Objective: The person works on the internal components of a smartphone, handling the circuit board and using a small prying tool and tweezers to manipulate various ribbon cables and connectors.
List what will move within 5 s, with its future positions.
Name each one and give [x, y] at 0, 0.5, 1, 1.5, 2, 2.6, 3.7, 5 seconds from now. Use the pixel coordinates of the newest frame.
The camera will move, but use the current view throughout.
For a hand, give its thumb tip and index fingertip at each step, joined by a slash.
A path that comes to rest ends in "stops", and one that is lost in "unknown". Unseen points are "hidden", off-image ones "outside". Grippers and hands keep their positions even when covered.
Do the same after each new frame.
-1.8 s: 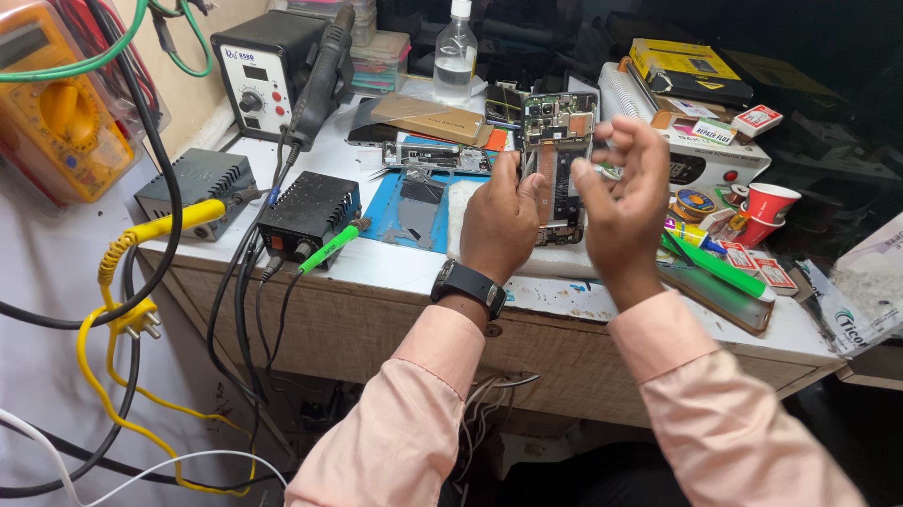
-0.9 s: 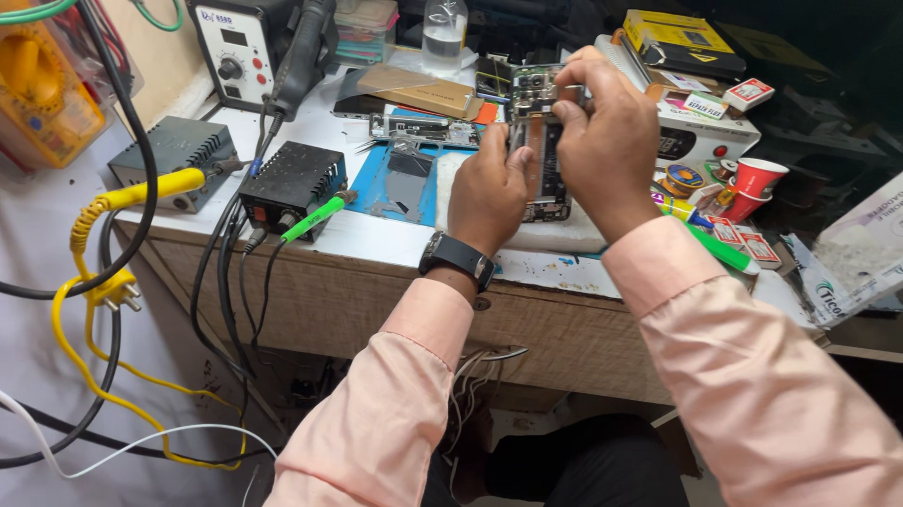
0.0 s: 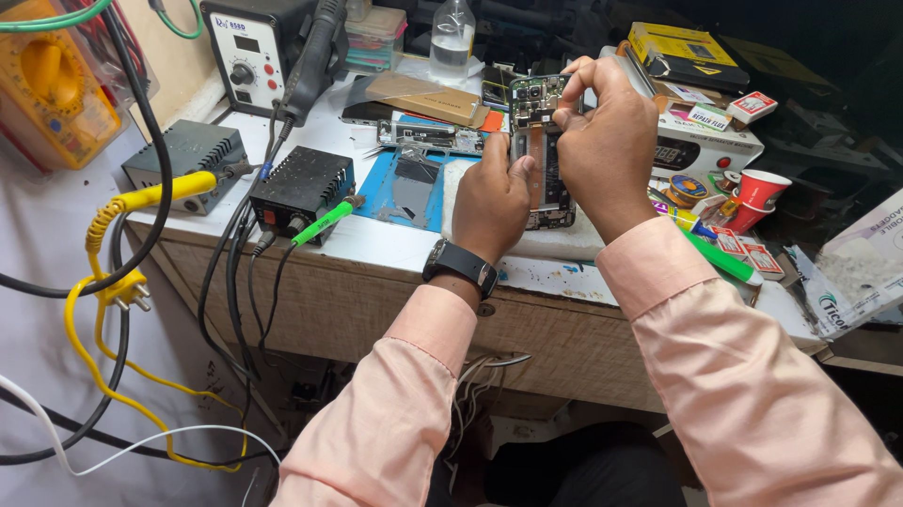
right hand: [560, 111]/[572, 100] [565, 116]/[566, 103] [565, 99]/[589, 81] [580, 91]/[585, 86] [577, 90]/[588, 90] [574, 95]/[587, 94] [582, 94]/[591, 93] [587, 95]/[598, 90]

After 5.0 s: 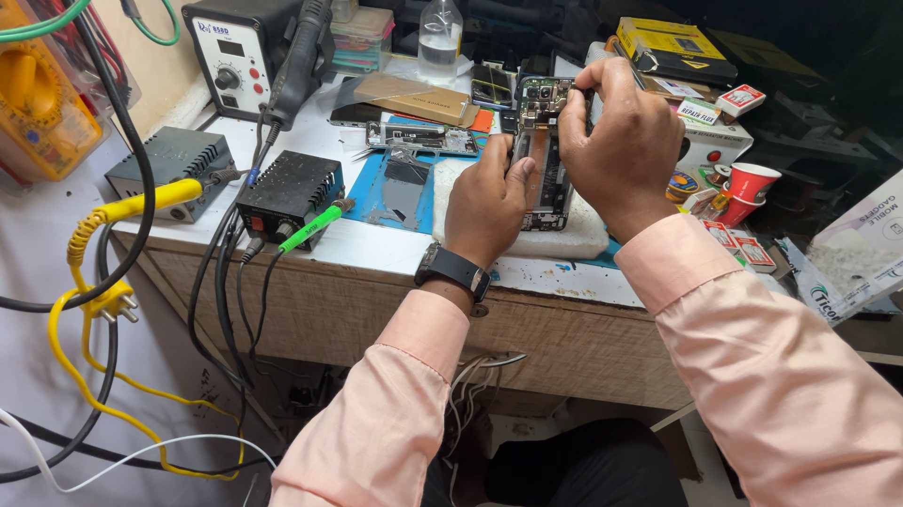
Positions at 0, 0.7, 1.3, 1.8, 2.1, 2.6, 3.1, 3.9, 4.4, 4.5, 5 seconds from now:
right hand: [575, 92]/[586, 86] [572, 91]/[581, 84] [573, 95]/[580, 83] [577, 87]/[581, 84] [570, 89]/[580, 84] [589, 94]/[585, 82] [571, 96]/[581, 89] [580, 92]/[579, 82] [599, 103]/[602, 75] [608, 106]/[616, 70] [599, 124]/[611, 112]

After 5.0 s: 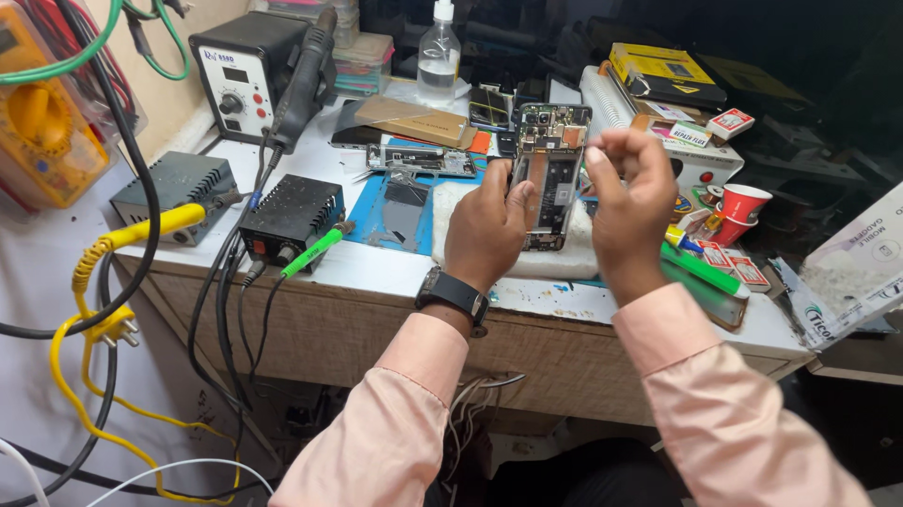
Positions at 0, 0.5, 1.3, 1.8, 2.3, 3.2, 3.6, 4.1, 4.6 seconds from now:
right hand: [592, 149]/[603, 137] [554, 147]/[568, 122] [552, 143]/[561, 124] [555, 145]/[566, 121] [561, 139]/[566, 125] [575, 135]/[591, 121] [581, 118]/[594, 108] stops

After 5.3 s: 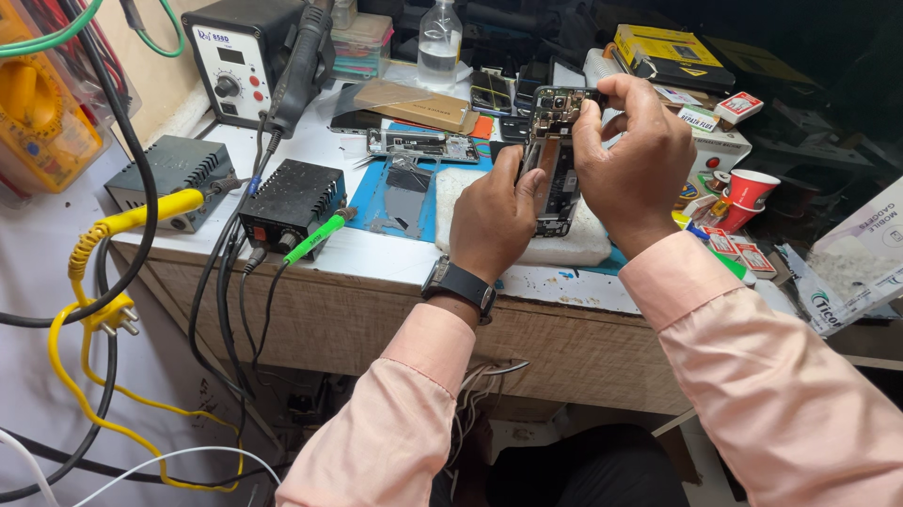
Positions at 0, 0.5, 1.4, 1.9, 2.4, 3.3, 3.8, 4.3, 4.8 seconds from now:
right hand: [589, 103]/[602, 87] [590, 101]/[600, 86] [604, 118]/[615, 91] [597, 109]/[614, 84] [601, 116]/[614, 100] [608, 111]/[624, 91] [599, 125]/[623, 90] [590, 126]/[619, 94] [600, 122]/[619, 93]

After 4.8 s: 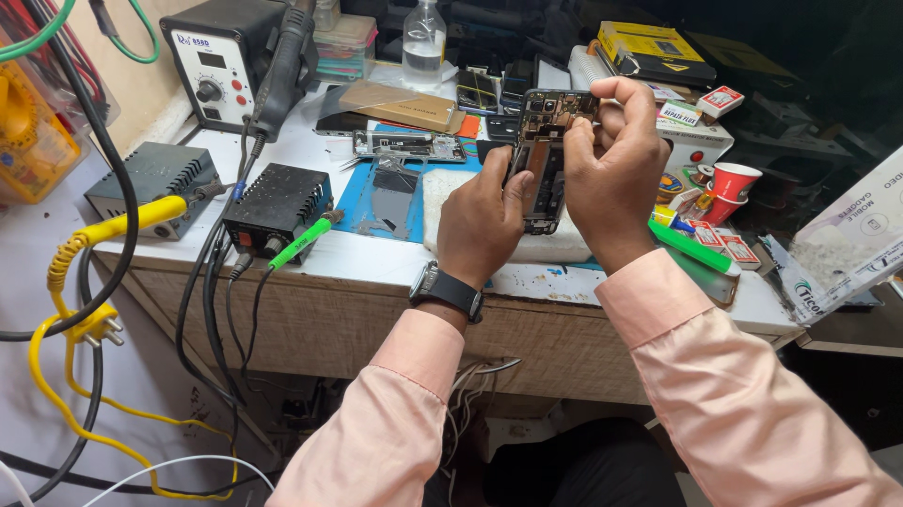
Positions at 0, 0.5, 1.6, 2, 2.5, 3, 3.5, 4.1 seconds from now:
opened smartphone with exposed circuit board: [547, 159] [548, 160] [552, 159] [548, 160] [543, 159] [542, 160] [544, 162] [525, 153]
thin white antenna cable: hidden hidden hidden [600, 146] [589, 183] [586, 276] [571, 297] hidden
left hand: [527, 173]/[516, 156] [525, 174]/[516, 158] [528, 171]/[520, 157] [525, 171]/[517, 159] [525, 172]/[511, 168] [527, 171]/[511, 168] [527, 172]/[516, 169] [512, 168]/[500, 169]
right hand: [581, 117]/[599, 87] [592, 117]/[599, 92] [581, 127]/[591, 131] [615, 149]/[621, 157] [591, 217]/[596, 224] [595, 313]/[598, 319] [575, 354]/[577, 356] [650, 245]/[639, 243]

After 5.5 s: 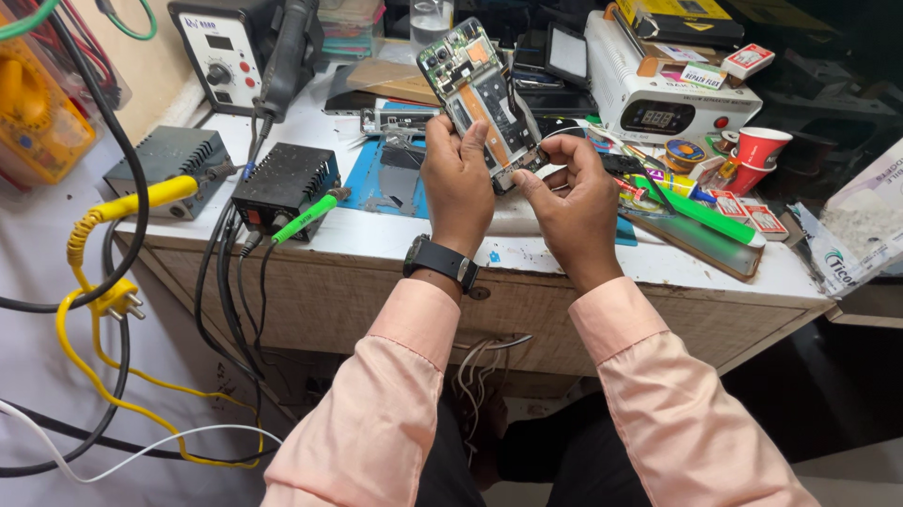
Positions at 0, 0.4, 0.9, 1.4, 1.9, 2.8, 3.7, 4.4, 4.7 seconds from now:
opened smartphone with exposed circuit board: [481, 106] [481, 105] [498, 101] [501, 103] [484, 100] [495, 104] [497, 104] [501, 105] [493, 100]
thin white antenna cable: [581, 128] [590, 130] [600, 132] [601, 132] [603, 67] [603, 178] [610, 175] [609, 177] [607, 165]
left hand: [478, 119]/[473, 127] [485, 122]/[474, 126] [506, 134]/[489, 140] [512, 146]/[490, 137] [497, 136]/[478, 135] [499, 141]/[481, 134] [500, 140]/[485, 130] stops
right hand: [516, 178]/[546, 149] [491, 197]/[542, 143] [496, 192]/[557, 155] [499, 186]/[547, 165] [532, 170]/[557, 129] [552, 164]/[557, 149] [543, 176]/[558, 144] [532, 170]/[563, 139] [552, 160]/[562, 142]

